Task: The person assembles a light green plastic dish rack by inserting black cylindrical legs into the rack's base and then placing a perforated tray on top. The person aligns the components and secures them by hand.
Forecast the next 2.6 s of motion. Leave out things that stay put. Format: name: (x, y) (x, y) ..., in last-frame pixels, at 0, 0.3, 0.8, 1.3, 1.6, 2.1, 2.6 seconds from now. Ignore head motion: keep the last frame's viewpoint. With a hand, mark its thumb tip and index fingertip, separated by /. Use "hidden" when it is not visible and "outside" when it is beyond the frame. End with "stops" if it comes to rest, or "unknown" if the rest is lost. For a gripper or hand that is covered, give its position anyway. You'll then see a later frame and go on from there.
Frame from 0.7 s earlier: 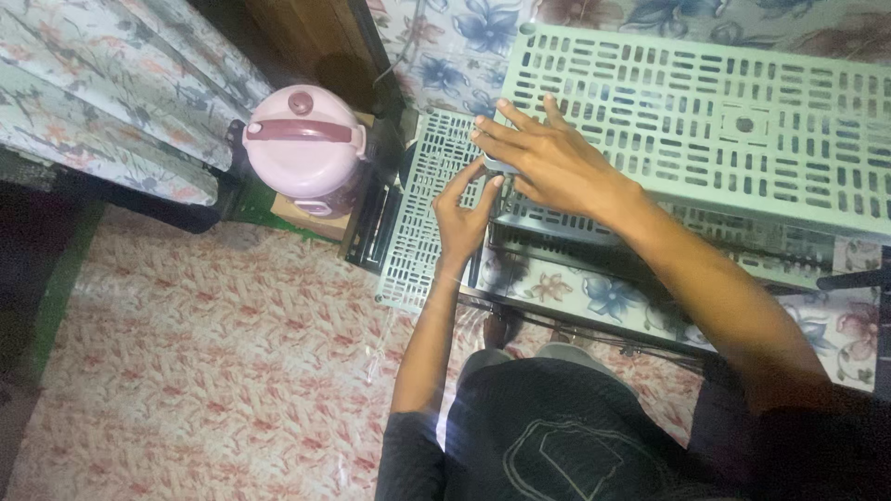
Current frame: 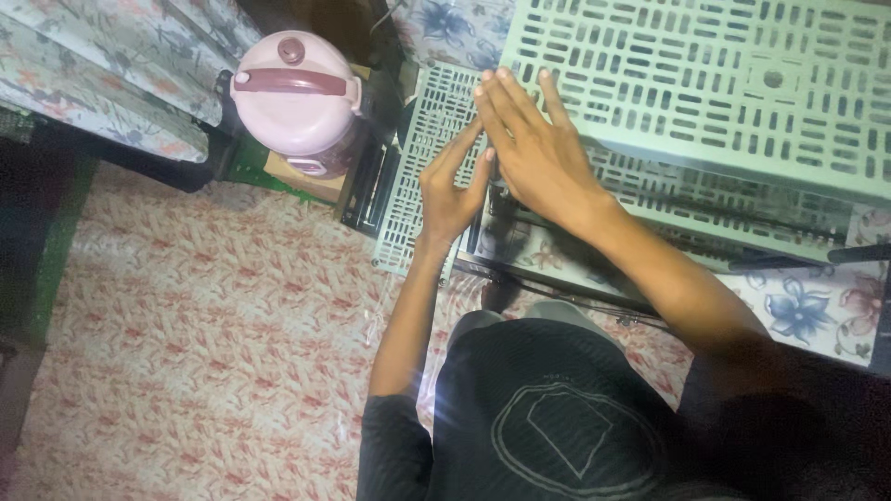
light green perforated tray: (773, 78) (775, 74) (793, 74) (781, 100) (761, 123) (762, 137) (791, 141)
left hand: (487, 152)/(480, 115) (487, 148)/(482, 109) (498, 151)/(491, 107) (640, 184)/(648, 130) (722, 219)/(743, 162) (802, 263)/(885, 205) (869, 277)/outside
right hand: (502, 150)/(481, 85) (499, 151)/(490, 88) (506, 154)/(503, 90) (646, 189)/(670, 124) (758, 228)/(801, 170) (852, 276)/outside outside

